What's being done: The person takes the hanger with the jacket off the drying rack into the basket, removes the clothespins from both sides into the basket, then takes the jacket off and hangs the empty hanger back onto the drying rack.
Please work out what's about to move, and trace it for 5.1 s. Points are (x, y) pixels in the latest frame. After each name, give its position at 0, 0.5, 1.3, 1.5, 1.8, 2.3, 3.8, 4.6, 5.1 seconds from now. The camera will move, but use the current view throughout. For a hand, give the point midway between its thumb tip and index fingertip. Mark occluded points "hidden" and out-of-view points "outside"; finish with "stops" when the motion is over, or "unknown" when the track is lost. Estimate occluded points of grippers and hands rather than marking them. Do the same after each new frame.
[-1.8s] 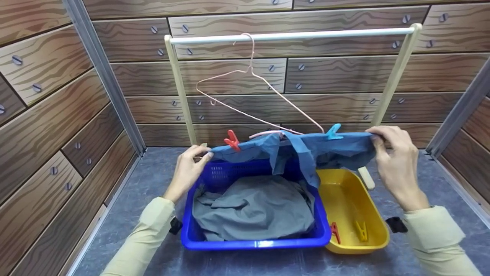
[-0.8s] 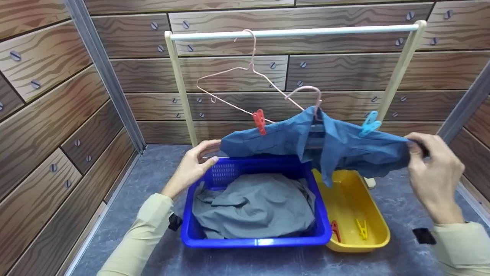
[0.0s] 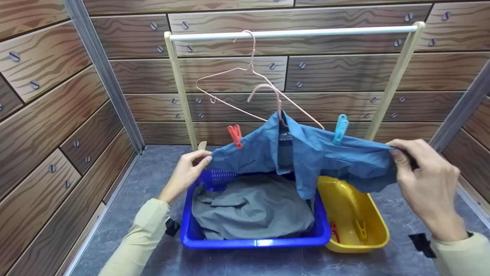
blue jacket: (299, 153) (286, 163) (283, 180) (283, 180) (281, 180) (284, 181) (280, 182) (277, 177) (279, 177)
pink wire hanger: (280, 121) (275, 122) (280, 148) (279, 150) (277, 150) (280, 150) (287, 157) (270, 145) (270, 145)
light blue clothespin: (341, 129) (325, 139) (325, 160) (324, 163) (323, 163) (323, 166) (343, 183) (382, 207) (354, 235)
red clothespin: (236, 136) (227, 135) (230, 162) (229, 166) (229, 166) (233, 164) (223, 162) stops
left hand: (222, 160) (207, 160) (209, 186) (208, 188) (209, 188) (217, 182) (216, 181) (203, 177) (205, 178)
right hand: (392, 150) (368, 165) (363, 181) (361, 182) (360, 184) (361, 186) (354, 186) (382, 204) (376, 212)

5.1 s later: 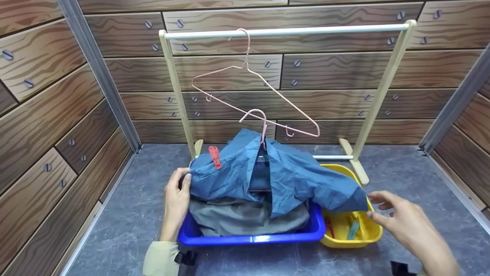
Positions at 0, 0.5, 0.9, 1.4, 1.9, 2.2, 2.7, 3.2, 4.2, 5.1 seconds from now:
blue jacket: (274, 174) (275, 174) (275, 173) (269, 166) (256, 190) (254, 186) (255, 184) (255, 189) (252, 185) (274, 175)
red clothespin: (215, 157) (215, 157) (215, 157) (215, 157) (215, 157) (213, 156) (215, 155) (214, 155) (232, 159) (317, 173)
right hand: (369, 207) (356, 201) (323, 202) (266, 186) (233, 162) (224, 153) (217, 154) (216, 155) (239, 162) (328, 174)

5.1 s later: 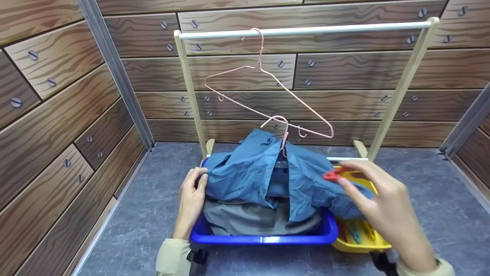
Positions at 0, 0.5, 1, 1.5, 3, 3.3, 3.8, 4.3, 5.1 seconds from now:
pink wire hanger: (283, 147) (283, 147) (283, 147) (283, 147) (292, 146) (311, 155) (307, 157) (289, 153) (275, 149)
red clothespin: (332, 176) (376, 198) (388, 214) (364, 234) stops
left hand: (217, 175) (218, 176) (217, 176) (217, 175) (228, 174) (236, 176) (234, 176) (222, 173) (211, 171)
right hand: (343, 177) (378, 200) (385, 218) (374, 205) (356, 180) (325, 180) (348, 181) (368, 180) (373, 177)

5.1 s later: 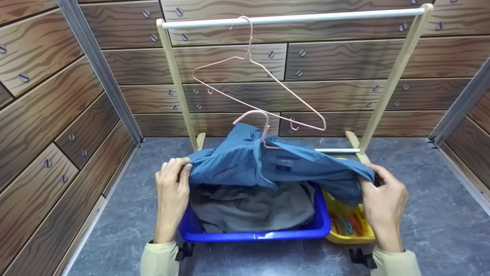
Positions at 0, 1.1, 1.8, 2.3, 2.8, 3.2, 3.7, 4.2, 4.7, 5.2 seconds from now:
blue jacket: (276, 165) (271, 165) (271, 165) (270, 162) (271, 164) (270, 165) (265, 161) stops
pink wire hanger: (265, 146) (246, 141) (247, 145) (245, 140) (252, 146) (251, 148) (247, 142) (245, 139) (245, 138) (253, 141)
left hand: (201, 167) (192, 165) (190, 166) (189, 165) (193, 166) (192, 166) (192, 166) (191, 166) (191, 166) (197, 167)
right hand: (366, 169) (363, 174) (361, 173) (361, 171) (361, 170) (359, 175) (353, 173) (339, 179) (306, 192) (278, 212)

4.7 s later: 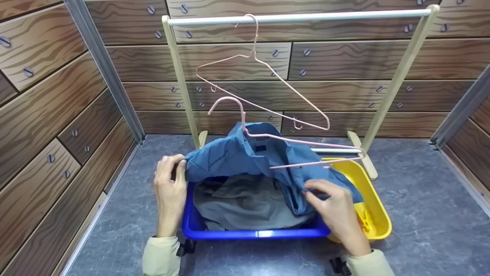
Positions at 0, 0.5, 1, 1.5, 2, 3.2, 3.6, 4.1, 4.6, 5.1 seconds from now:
pink wire hanger: (248, 136) (256, 140) (265, 146) (277, 153) (287, 151) (292, 153) (290, 154) (297, 152) (304, 147) (304, 150)
left hand: (195, 163) (200, 164) (207, 165) (215, 168) (206, 165) (228, 166) (233, 173) (222, 173) (209, 167) (207, 168)
right hand: (309, 191) (280, 211) (319, 183) (347, 173) (359, 174) (366, 177) (367, 176) (375, 175) (379, 174) (382, 174)

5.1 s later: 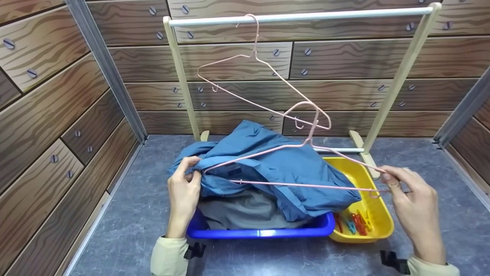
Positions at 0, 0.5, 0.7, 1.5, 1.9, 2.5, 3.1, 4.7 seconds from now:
pink wire hanger: (305, 150) (311, 149) (314, 146) (318, 137) (317, 138) (314, 143) (318, 152) (352, 141)
left hand: (209, 168) (210, 174) (217, 179) (245, 197) (231, 184) (200, 158) (192, 117) (196, 108)
right hand: (384, 173) (389, 174) (391, 173) (394, 171) (391, 170) (394, 175) (403, 183) (444, 183)

